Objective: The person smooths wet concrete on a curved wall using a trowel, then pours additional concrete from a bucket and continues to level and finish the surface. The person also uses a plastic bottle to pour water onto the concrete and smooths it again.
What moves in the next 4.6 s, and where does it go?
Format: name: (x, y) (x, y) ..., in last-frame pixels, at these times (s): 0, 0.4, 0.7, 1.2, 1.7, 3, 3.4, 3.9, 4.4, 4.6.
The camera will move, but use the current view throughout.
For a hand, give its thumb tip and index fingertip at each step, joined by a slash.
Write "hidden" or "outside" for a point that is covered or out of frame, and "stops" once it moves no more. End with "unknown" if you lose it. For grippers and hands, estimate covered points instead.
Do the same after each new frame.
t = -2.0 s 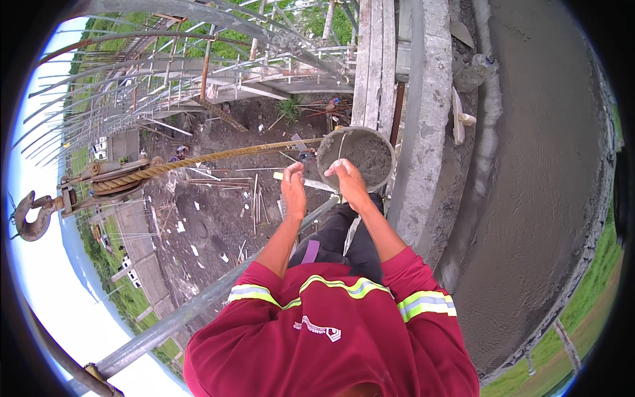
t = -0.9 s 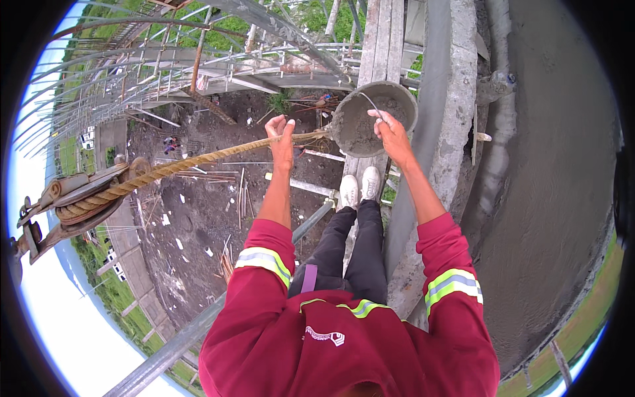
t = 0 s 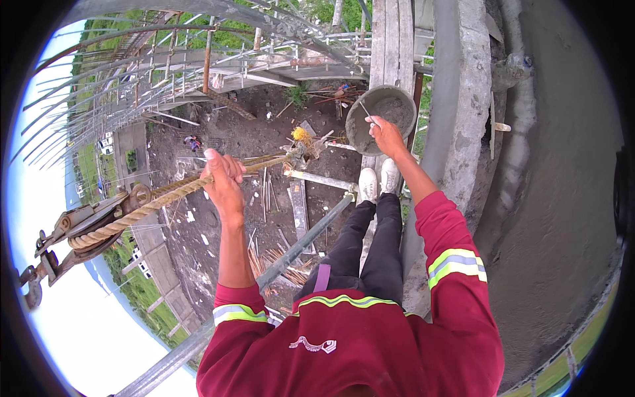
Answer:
bucket of wet concrete: (381, 119) (391, 137) (412, 126) (412, 126) (412, 126) hidden hidden hidden hidden hidden
yellow hoist rope with hook: (198, 183) (227, 185) (238, 170) (241, 156) (246, 142) (278, 193) (278, 193) (278, 193) hidden hidden
wooden plastering float: (495, 126) (495, 126) (495, 126) (495, 126) (495, 126) (495, 126) (484, 123) (494, 84) outside outside
left hand: (206, 155)/(224, 177) (87, 221)/(127, 236) (82, 214)/(123, 229) (68, 218)/(110, 231) (82, 197)/(121, 193) (359, 100)/(354, 100) (492, 142)/(497, 131) (472, 54)/(472, 43) outside outside
right hand: (375, 127)/(368, 120) (358, 149)/(360, 136) (357, 157)/(357, 141) (359, 147)/(359, 127) (359, 154)/(363, 137) (425, 169)/(465, 166) (440, 174)/(477, 166) unknown

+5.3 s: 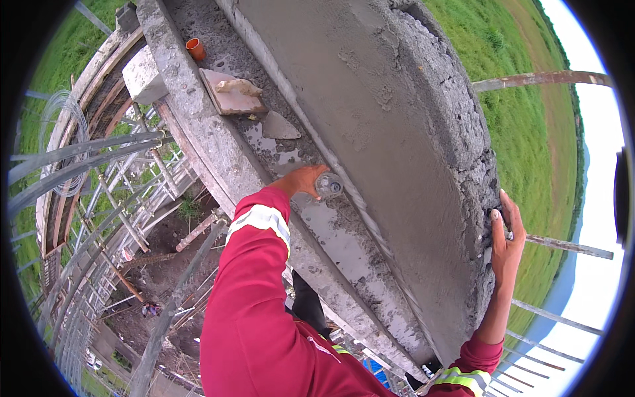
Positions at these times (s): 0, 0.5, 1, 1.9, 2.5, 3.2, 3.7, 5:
clear plastic water bottle: (328, 185) (322, 193) (207, 114) (166, 139) (127, 8) hidden hidden hidden
left hand: (317, 199)/(328, 168) (327, 192)/(326, 177) (232, 62)/(246, 75) (202, 72)/(219, 88) outside unknown
right hand: (497, 213)/(503, 193) (496, 210)/(501, 190) (491, 201)/(497, 183) (491, 198)/(497, 178) (489, 220)/(493, 197) (486, 240)/(491, 223) (485, 254)/(490, 245) (484, 245)/(489, 236)

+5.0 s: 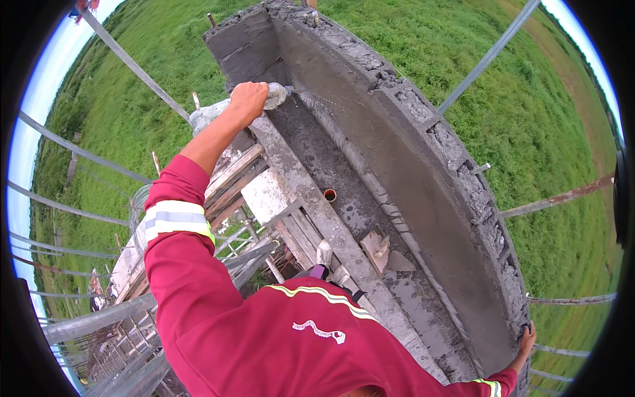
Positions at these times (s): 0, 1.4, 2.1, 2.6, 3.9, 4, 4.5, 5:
wooden plastering float: (376, 250) (376, 250) (369, 245) (413, 289) (453, 278) (444, 270) (432, 265) (443, 279)
clear plastic water bottle: (240, 107) (433, 312) (404, 293) stops
left hand: (254, 99)/(256, 95) (425, 317)/(439, 305) (376, 241)/(375, 233) (396, 289)/(397, 284) (448, 277)/(443, 272) (441, 266)/(438, 264) (429, 260)/(429, 260) (442, 274)/(441, 274)
right hand: (526, 329)/(530, 322) (524, 322)/(529, 315) (527, 325)/(531, 320) (526, 323)/(532, 315) (537, 317)/(543, 311) (538, 317)/(544, 311) (538, 319)/(543, 312) (535, 318)/(537, 314)

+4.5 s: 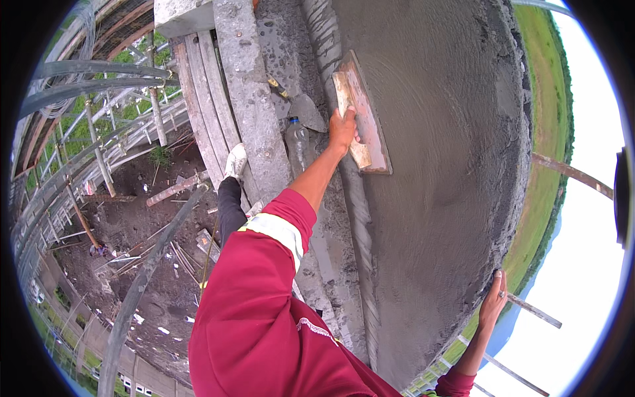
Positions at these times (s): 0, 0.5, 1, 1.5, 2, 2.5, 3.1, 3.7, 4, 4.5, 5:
wooden plastering float: (360, 117) (377, 144) (423, 131) (459, 141) (381, 122) (378, 128) (414, 216) (453, 44) outside outside outside
left hand: (355, 114)/(354, 119) (370, 140)/(367, 144) (392, 121)/(383, 123) (402, 117)/(391, 123) (368, 122)/(366, 125) (369, 128)/(368, 135) (403, 210)/(394, 193) (418, 88)/(405, 69) outside (334, 6)/(334, 13) outside
right hand: (499, 275)/(500, 270) (498, 272)/(495, 269) (506, 277)/(503, 262) (531, 149)/(513, 139) (523, 162)/(518, 153) (527, 163)/(521, 154) (527, 157)/(521, 150) (539, 38)/(520, 48) (514, 30)/(514, 41) (526, 43)/(522, 56) (528, 39)/(518, 54)

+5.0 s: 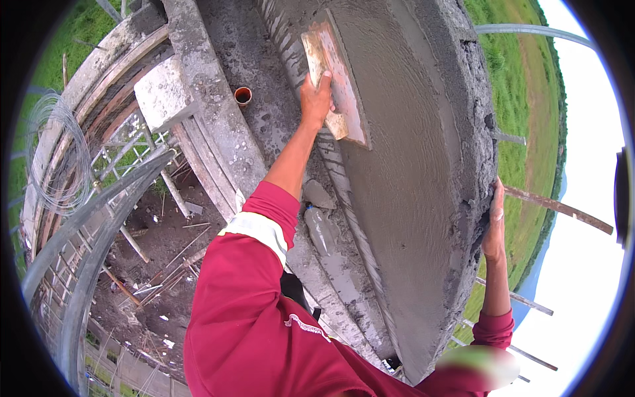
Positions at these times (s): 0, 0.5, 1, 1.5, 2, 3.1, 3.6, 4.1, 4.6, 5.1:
wooden plastering float: (335, 81) (345, 60) (375, 179) (362, 170) (364, 183) (362, 186) (363, 189) (427, 206) (379, 104) (337, 22)
left hand: (334, 82)/(333, 86) (339, 61)/(334, 60) (370, 185)/(366, 179) (359, 171)/(356, 167) (359, 179)/(359, 182) (354, 178)/(355, 179) (355, 184)/(355, 183) (416, 218)/(413, 191) (371, 97)/(362, 86) (329, 5)/(321, 7)
right hand: (498, 205)/(495, 176) (502, 202)/(493, 176) (511, 199)/(496, 169) (510, 190)/(495, 166) unknown

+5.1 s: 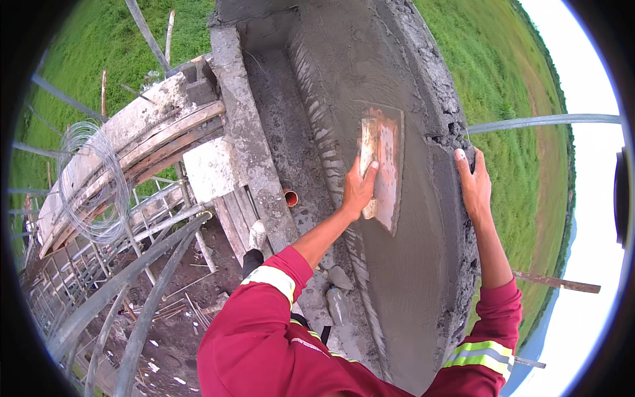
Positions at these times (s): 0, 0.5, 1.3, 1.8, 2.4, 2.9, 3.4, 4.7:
wooden plastering float: (380, 167) (363, 138) (375, 88) (364, 69) (357, 4) (332, 17) (322, 2) (352, 39)
left hand: (376, 152)/(368, 145) (359, 122)/(355, 120) (360, 80)/(354, 79) (349, 70)/(343, 67) (337, 14)/(331, 4) (322, 18)/(315, 12) (318, 2)/outside (337, 43)/(331, 46)
right hand: (459, 155)/(473, 149) (458, 162)/(473, 155) (465, 163)/(476, 156) (463, 171)/(477, 164) (465, 182)/(481, 177) (462, 178)/(475, 180) (465, 192)/(479, 190) (470, 181)/(482, 176)

